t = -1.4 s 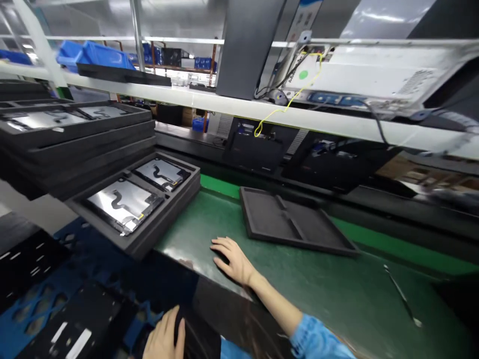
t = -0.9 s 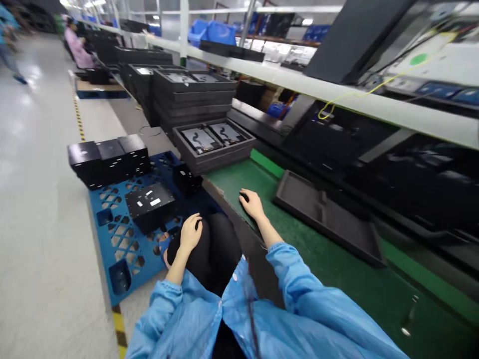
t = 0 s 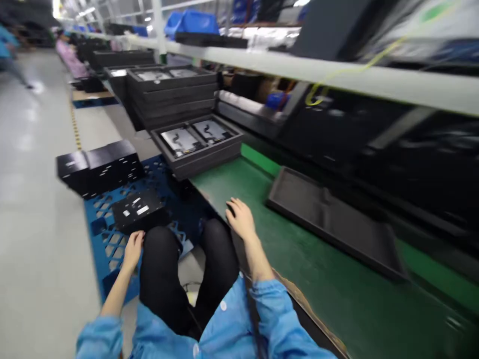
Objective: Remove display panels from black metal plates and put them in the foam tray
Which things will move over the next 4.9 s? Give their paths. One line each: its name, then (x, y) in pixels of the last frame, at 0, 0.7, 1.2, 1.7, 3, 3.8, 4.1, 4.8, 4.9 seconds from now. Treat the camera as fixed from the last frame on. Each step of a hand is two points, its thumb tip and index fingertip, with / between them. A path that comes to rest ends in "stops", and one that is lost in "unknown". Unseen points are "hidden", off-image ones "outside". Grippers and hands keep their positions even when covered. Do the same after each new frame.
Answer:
black metal plate with white labels: (137, 208) (135, 209) hidden hidden (282, 254) (287, 248) (288, 246) (285, 250) (286, 252)
thin metal pry tool: (440, 335) (440, 335) (440, 335) (440, 335) outside (289, 338) (296, 325) stops
left hand: (143, 233)/(144, 235) (148, 219)/(143, 208) unknown
right hand: (227, 211)/(226, 204) (225, 208)/(226, 202) (232, 206)/(230, 202) (437, 345)/outside outside (284, 352)/(273, 338) (306, 345)/(283, 329) (303, 339)/(284, 330) (301, 338)/(282, 328)

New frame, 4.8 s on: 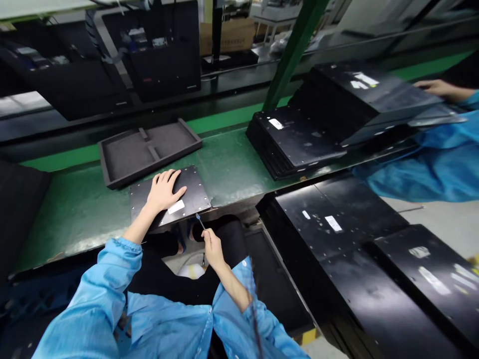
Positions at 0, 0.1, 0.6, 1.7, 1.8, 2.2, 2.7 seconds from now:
black metal plate with white labels: (169, 197) (170, 198) (169, 197) (158, 190) (156, 188) (154, 191) (161, 202)
glossy black display panel: hidden hidden hidden (174, 204) (169, 205) (184, 221) (262, 246)
thin metal pry tool: (203, 225) (203, 225) (207, 223) (163, 218) (168, 230) (204, 252) (281, 305)
left hand: (184, 187)/(180, 171) (184, 187)/(180, 171) (186, 192)/(182, 174) (164, 197)/(172, 187) (163, 196)/(171, 186) (165, 198)/(172, 188) (176, 226)/(184, 214)
right hand: (206, 231)/(202, 238) (206, 232)/(202, 239) (211, 232)/(214, 242) (172, 214)/(168, 204) (170, 208)/(168, 206) (211, 218)/(195, 215) (301, 267)/(292, 258)

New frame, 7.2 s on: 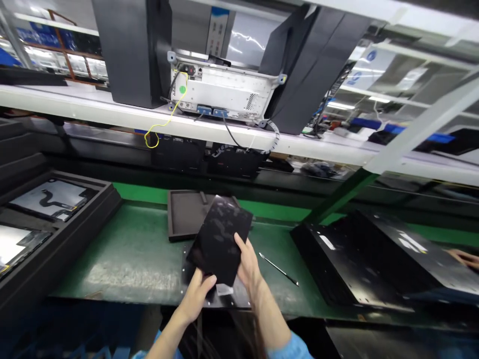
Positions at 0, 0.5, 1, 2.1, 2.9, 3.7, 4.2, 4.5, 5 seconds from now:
glossy black display panel: (220, 240) (208, 202) (187, 209) (178, 214) (173, 218) (170, 211) (191, 202) (177, 211) (184, 209)
left hand: (212, 277)/(211, 259) (196, 276)/(203, 268) (196, 275)/(203, 270) (194, 274)/(201, 269) (162, 236)/(151, 228) (166, 238)/(154, 230) (165, 238)/(163, 230) (165, 238)/(164, 231) (166, 248)/(159, 234)
right hand: (234, 234)/(232, 225) (210, 190)/(210, 183) (183, 199)/(188, 187) (185, 216)/(193, 207) (180, 205)/(183, 207) (175, 208)/(178, 207) (195, 200)/(198, 193) (176, 223)/(179, 210) (244, 281)/(245, 272)

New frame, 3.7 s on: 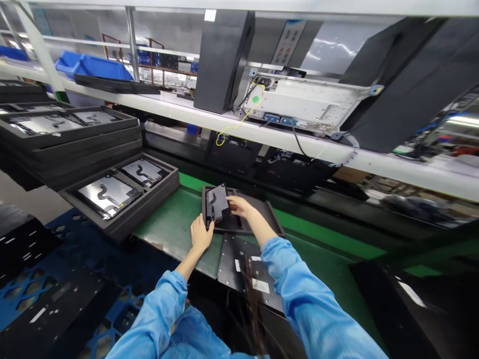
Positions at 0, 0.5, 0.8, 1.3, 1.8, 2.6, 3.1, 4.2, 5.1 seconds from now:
black metal plate with white labels: (247, 267) (247, 267) (247, 267) (247, 267) (267, 269) (269, 269) (254, 257) stops
glossy black display panel: (217, 202) (238, 199) (224, 204) (231, 204) stops
thin metal pry tool: (328, 293) (328, 293) (328, 293) (328, 293) (328, 293) (334, 301) (331, 313) (252, 233) (256, 239)
left hand: (212, 223)/(202, 214) (211, 222)/(210, 216) (211, 223)/(210, 217) (212, 230)/(207, 218) (243, 288)/(254, 272) (249, 285)/(255, 264) (204, 231)/(204, 217) (144, 204)/(136, 198) (99, 318)/(77, 309)
right hand: (224, 200)/(225, 200) (244, 198)/(247, 192) (224, 212)/(228, 202) (285, 287)/(286, 280) (338, 316)/(343, 306) (339, 310)/(337, 312) (328, 314)/(328, 321) (254, 234)/(254, 226) (258, 242)/(257, 238)

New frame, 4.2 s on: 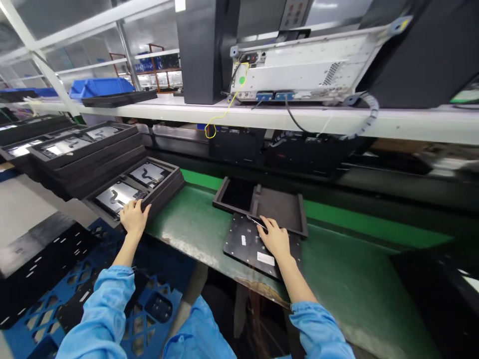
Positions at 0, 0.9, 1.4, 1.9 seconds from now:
thin metal pry tool: (259, 223) (263, 230) (208, 254) (144, 282)
black metal plate with white labels: (81, 301) (81, 301) (89, 297) (95, 294)
left hand: (148, 204)/(141, 200) (126, 301)/(110, 294) unknown
right hand: (260, 225)/(261, 216) (264, 233)/(264, 229) (255, 287)/(260, 284) (145, 285)/(143, 282)

